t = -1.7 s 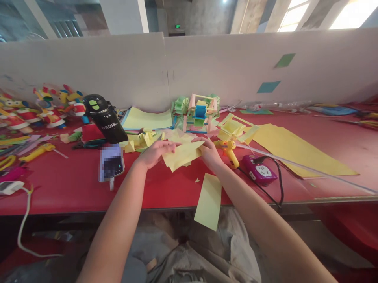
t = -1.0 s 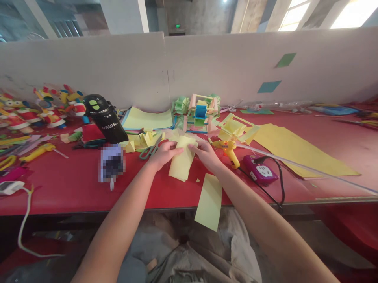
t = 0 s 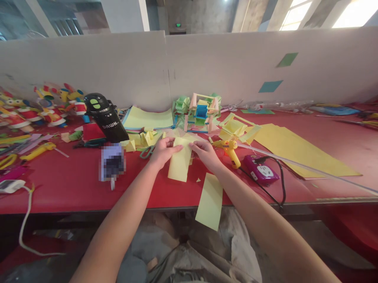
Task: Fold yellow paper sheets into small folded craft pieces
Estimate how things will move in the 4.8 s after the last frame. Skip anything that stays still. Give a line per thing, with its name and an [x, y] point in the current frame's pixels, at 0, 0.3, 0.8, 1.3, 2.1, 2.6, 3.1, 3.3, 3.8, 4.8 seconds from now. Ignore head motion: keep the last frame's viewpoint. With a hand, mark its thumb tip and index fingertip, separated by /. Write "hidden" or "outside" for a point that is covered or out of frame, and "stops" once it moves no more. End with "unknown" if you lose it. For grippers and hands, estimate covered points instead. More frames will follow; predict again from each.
pale yellow paper strip: [180, 159] [180, 158] [180, 159] [180, 159] [181, 160] [186, 152] [186, 150] [185, 150] [188, 145] [190, 142]
left hand: [186, 147]/[181, 141] [185, 147]/[180, 141] [184, 145]/[181, 141] [185, 145]/[181, 141] [176, 140]/[175, 144] [181, 143]/[179, 149] [183, 146]/[181, 145] [182, 146]/[180, 147] [181, 147]/[180, 148] [183, 148]/[179, 151]
right hand: [188, 143]/[192, 152] [189, 143]/[194, 152] [189, 143]/[194, 152] [189, 142]/[193, 152] [188, 143]/[193, 153] [195, 139]/[199, 149] [198, 137]/[201, 147] [198, 137]/[201, 147] [201, 134]/[202, 145] [199, 135]/[199, 143]

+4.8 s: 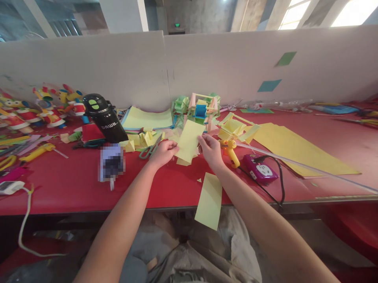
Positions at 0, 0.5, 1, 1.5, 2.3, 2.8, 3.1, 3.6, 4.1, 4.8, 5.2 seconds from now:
pale yellow paper strip: [190, 141] [185, 148] [187, 150] [182, 151] [183, 155] [183, 156] [183, 155] [183, 155] [183, 155] [185, 163] [185, 166]
left hand: [182, 148]/[178, 151] [182, 145]/[180, 150] [184, 146]/[186, 141] [183, 147]/[177, 139] [184, 145]/[182, 143] [180, 141]/[179, 143] [180, 141]/[180, 143] [181, 144]/[180, 145] [183, 147]/[180, 145] [188, 153]/[184, 151] [187, 154]/[182, 146]
right hand: [198, 135]/[198, 142] [191, 140]/[194, 147] [190, 143]/[189, 143] [192, 145]/[186, 144] [186, 146]/[185, 145] [184, 148]/[184, 147] [185, 146]/[185, 145] [185, 147]/[185, 145] [185, 147]/[185, 146] [184, 147]/[187, 152] [183, 148]/[186, 154]

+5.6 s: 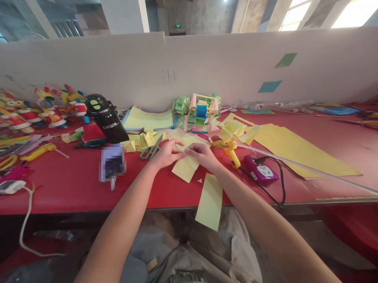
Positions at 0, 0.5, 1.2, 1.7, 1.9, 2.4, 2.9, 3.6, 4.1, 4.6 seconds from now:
pale yellow paper strip: [186, 166] [187, 166] [188, 168] [188, 167] [186, 162] [183, 160] [182, 159] [183, 150] [183, 144] [184, 146]
left hand: [188, 155]/[183, 147] [189, 157]/[184, 149] [189, 158]/[187, 146] [191, 157]/[189, 146] [187, 153]/[186, 144] [183, 146]/[181, 149] [184, 148]/[179, 153] [181, 145]/[179, 146] [175, 145]/[177, 141] [179, 144]/[177, 140]
right hand: [184, 149]/[187, 155] [185, 149]/[187, 154] [184, 149]/[186, 154] [185, 148]/[189, 154] [186, 146]/[188, 153] [185, 147]/[188, 154] [187, 146]/[189, 153] [188, 145]/[190, 145] [187, 147]/[189, 147] [189, 147]/[186, 147]

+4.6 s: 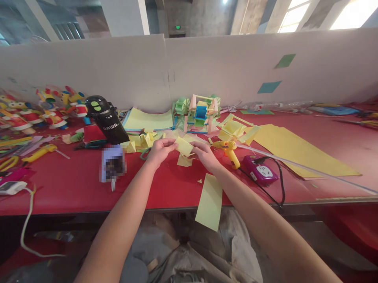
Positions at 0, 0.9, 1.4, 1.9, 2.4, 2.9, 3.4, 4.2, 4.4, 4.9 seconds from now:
left hand: [180, 145]/[177, 141] [184, 147]/[181, 143] [187, 149]/[184, 146] [188, 149]/[182, 152] [182, 145]/[178, 151] [180, 143]/[178, 147] [178, 143]/[178, 146] [178, 142]/[179, 145] [179, 144]/[180, 144] [188, 149]/[188, 147]

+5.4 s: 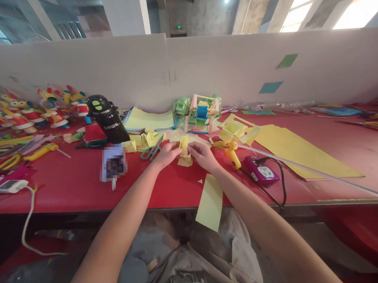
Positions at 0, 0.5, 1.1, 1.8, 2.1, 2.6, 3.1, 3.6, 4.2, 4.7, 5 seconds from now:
pale yellow paper strip: [184, 145] [182, 144] [184, 145] [182, 143] [184, 145] [186, 152] [186, 157] [182, 157] stops
left hand: [185, 149]/[188, 146] [177, 146]/[183, 144] [179, 147]/[186, 142] [176, 144]/[177, 138] [179, 148]/[176, 139] [186, 151]/[178, 148] [182, 160]/[191, 147] [185, 151]/[186, 146] [182, 151]/[182, 146] [180, 152]/[181, 148] [180, 148]/[179, 144]
right hand: [187, 147]/[187, 150] [190, 146]/[193, 143] [184, 152]/[191, 146] [191, 146]/[193, 146] [192, 141]/[195, 148] [193, 140]/[195, 147] [193, 142]/[195, 147] [192, 144]/[195, 143] [191, 144]/[194, 148] [191, 146]/[192, 149] [189, 146]/[189, 146]

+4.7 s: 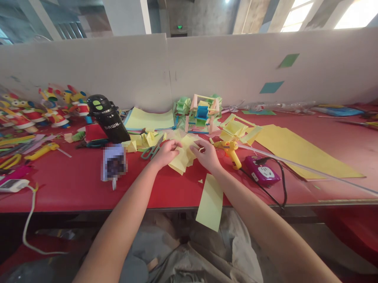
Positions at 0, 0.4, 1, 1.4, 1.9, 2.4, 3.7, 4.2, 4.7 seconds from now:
pale yellow paper strip: [183, 155] [182, 157] [181, 156] [183, 155] [184, 156] [186, 157] [185, 154] [185, 147] [188, 149]
left hand: [180, 152]/[181, 148] [181, 148]/[179, 144] [183, 146]/[181, 145] [180, 140]/[182, 144] [182, 142]/[183, 145] [184, 143]/[185, 148] [183, 143]/[183, 147] [178, 139]/[179, 141] [183, 141]/[184, 142]

